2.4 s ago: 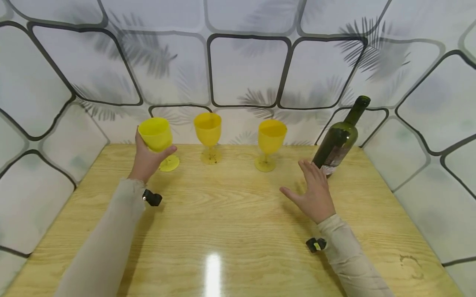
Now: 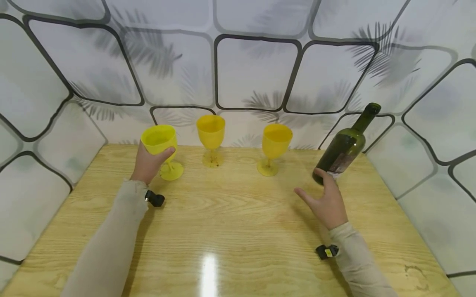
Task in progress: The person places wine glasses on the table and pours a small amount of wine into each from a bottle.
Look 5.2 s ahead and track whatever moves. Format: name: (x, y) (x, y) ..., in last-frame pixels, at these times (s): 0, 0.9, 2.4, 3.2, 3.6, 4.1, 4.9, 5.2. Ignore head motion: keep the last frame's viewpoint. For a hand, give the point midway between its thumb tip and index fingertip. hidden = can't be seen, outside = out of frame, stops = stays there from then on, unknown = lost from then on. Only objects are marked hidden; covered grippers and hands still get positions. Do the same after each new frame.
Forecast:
yellow plastic wine glass: (162, 148) (165, 151) (165, 151) (166, 154) (169, 158) (177, 165) (207, 180) (213, 183)
left hand: (168, 140) (170, 143) (170, 144) (172, 148) (175, 152) (184, 160) (213, 175) (219, 177)
right hand: (305, 179) (354, 148) (341, 140) stops

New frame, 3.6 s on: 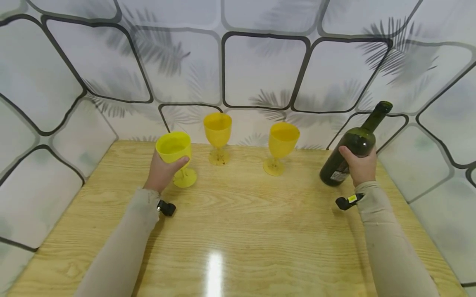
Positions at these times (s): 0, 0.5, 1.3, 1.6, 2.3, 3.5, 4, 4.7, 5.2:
yellow plastic wine glass: (176, 154) (183, 162) (212, 177) (218, 180) (247, 190) (272, 202) (259, 197) stops
dark green wine bottle: (353, 147) (354, 147) (353, 146) (353, 147) (354, 146) (354, 146) (354, 146) (351, 153) (346, 161)
left hand: (182, 148) (191, 157) (218, 172) (225, 174) (253, 186) (278, 202) (267, 193) stops
right hand: (350, 141) (350, 140) (351, 140) (350, 140) (349, 140) (350, 140) (350, 140) (346, 147) (342, 155)

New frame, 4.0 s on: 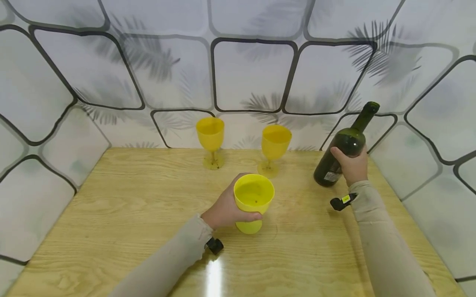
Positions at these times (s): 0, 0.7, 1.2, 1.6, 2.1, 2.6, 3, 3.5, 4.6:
dark green wine bottle: (345, 146) (343, 153) (338, 161) (332, 169) (330, 171) (330, 171) (330, 171) (329, 171) (324, 179)
right hand: (341, 141) (338, 147) (334, 156) (326, 164) (323, 167) (323, 167) (323, 167) (320, 167) (316, 176)

